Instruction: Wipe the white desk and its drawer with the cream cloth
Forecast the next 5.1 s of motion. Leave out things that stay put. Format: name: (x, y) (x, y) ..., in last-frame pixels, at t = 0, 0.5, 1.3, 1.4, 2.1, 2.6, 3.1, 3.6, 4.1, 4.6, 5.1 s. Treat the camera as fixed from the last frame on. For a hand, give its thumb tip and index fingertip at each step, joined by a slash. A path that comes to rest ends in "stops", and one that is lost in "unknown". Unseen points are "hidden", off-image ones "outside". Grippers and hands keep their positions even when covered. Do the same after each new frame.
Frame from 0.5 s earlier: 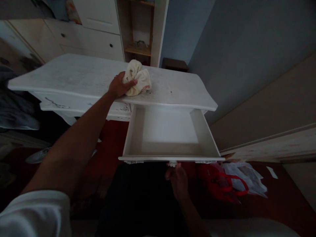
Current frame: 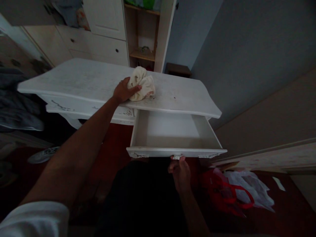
cream cloth: (142, 84) (141, 85) (141, 86) (141, 87) (141, 88) (136, 93) (148, 122) (143, 123) (163, 129) (191, 124) (173, 124)
white desk drawer: (174, 134) (170, 123) (169, 117) stops
left hand: (141, 87)/(134, 80) (140, 88)/(134, 80) (140, 88)/(135, 79) (140, 88)/(135, 79) (141, 92)/(137, 77) (115, 69)/(127, 77) (127, 83)/(130, 83) stops
right hand: (183, 157)/(172, 158) (174, 132)/(166, 136) (173, 113)/(167, 119) (172, 114)/(166, 121) (138, 99)/(142, 77) (135, 99)/(139, 86) (151, 122)/(149, 115) (147, 124)/(144, 117) (169, 131)/(165, 124) (193, 128)/(200, 119) (173, 126)/(177, 116)

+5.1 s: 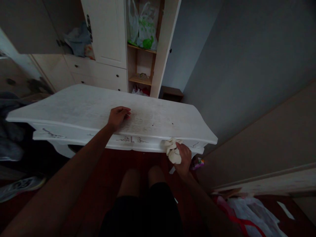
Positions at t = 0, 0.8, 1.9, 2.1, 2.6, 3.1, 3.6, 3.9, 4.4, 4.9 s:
cream cloth: (173, 151) (134, 148) (191, 154) (203, 136) (176, 116) (180, 118) stops
white desk drawer: (167, 143) (167, 143) (167, 143) (167, 143) (167, 143) (167, 143) (167, 143) (170, 143) (170, 145) (171, 156)
left hand: (128, 111)/(130, 111) (127, 111)/(130, 111) (126, 110)/(127, 109) (126, 110)/(127, 109) (125, 112)/(128, 111) (124, 118)/(126, 116) (160, 148)/(161, 150) (166, 142)/(169, 147) (167, 146)/(170, 149) (169, 168)/(171, 172)
right hand: (173, 154)/(176, 144) (138, 147)/(137, 139) (192, 158)/(199, 148) (200, 140)/(212, 130) (176, 120)/(181, 107) (206, 119)/(204, 123) (203, 121)/(202, 127) stops

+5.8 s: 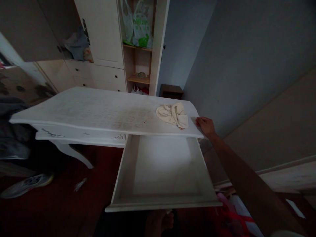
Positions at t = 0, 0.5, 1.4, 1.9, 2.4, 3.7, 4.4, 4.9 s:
cream cloth: (173, 115) (173, 115) (173, 115) (172, 115) (154, 123) (133, 162) (158, 183) (176, 183)
right hand: (197, 118)/(196, 122) (196, 119)/(195, 123) (196, 119)/(194, 123) (178, 106)/(182, 103) (158, 132)/(155, 118) (134, 174)/(131, 160) (164, 194)/(157, 185) (188, 189)/(176, 182)

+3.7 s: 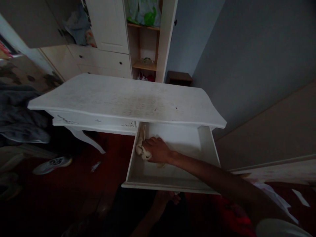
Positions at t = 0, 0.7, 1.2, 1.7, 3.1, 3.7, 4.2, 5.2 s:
cream cloth: (143, 148) (167, 168) (185, 169) (189, 141) (168, 140) (148, 145) (154, 167) (154, 147)
white desk drawer: (173, 157) (173, 155) (171, 156) (169, 158) (170, 159) (175, 157) (176, 157) (180, 159)
right hand: (145, 159)/(142, 146) (175, 177)/(168, 170) (198, 174)/(185, 168) (189, 143)/(193, 133) (165, 133)/(171, 127) (140, 140)/(141, 128) (146, 172)/(137, 159) (151, 143)/(150, 129)

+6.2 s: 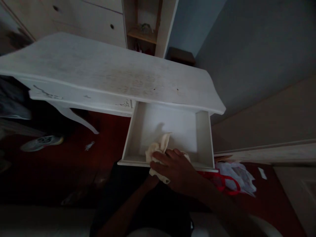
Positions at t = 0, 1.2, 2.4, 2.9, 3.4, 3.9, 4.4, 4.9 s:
cream cloth: (161, 156) (185, 117) (186, 94) (188, 91) (188, 85) (194, 84) stops
white desk drawer: (169, 136) (163, 140) (165, 138) (165, 137) (165, 138) (168, 138) (170, 136) (173, 130)
left hand: (165, 168)/(164, 168) (166, 168)/(168, 169) (167, 167)/(169, 169) (166, 167)/(168, 168) (165, 167)/(168, 167) (164, 167)/(166, 167) (171, 166)/(172, 165) (176, 152)/(177, 156)
right hand: (162, 177)/(150, 166) (190, 123)/(182, 124) (183, 88)/(187, 75) (186, 108)/(202, 75) (200, 94)/(195, 78) (198, 94)/(202, 77) (197, 94)/(200, 81) (198, 95)/(200, 82)

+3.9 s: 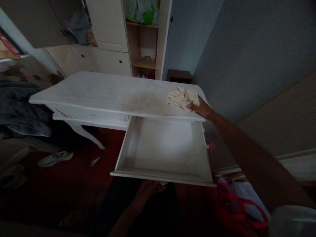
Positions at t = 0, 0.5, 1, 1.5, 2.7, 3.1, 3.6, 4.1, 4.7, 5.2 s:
cream cloth: (183, 98) (184, 98) (184, 98) (184, 98) (184, 99) (183, 100) (186, 129) (170, 124) (135, 127) (167, 137)
white desk drawer: (164, 150) (166, 148) (168, 141) (166, 133) (164, 124) stops
left hand: (157, 181)/(162, 182) (163, 179)/(167, 179) (167, 163)/(171, 168) (166, 143)/(167, 147) (164, 124)/(165, 127) (142, 95)/(143, 94) (138, 91)/(140, 92) stops
right hand: (187, 107)/(190, 91) (187, 107)/(189, 95) (187, 107)/(189, 96) (188, 107)/(189, 96) (188, 107)/(191, 97) (188, 110)/(192, 94) (188, 141)/(192, 136) (166, 126)/(177, 122) (138, 127)/(135, 120) (173, 138)/(173, 131)

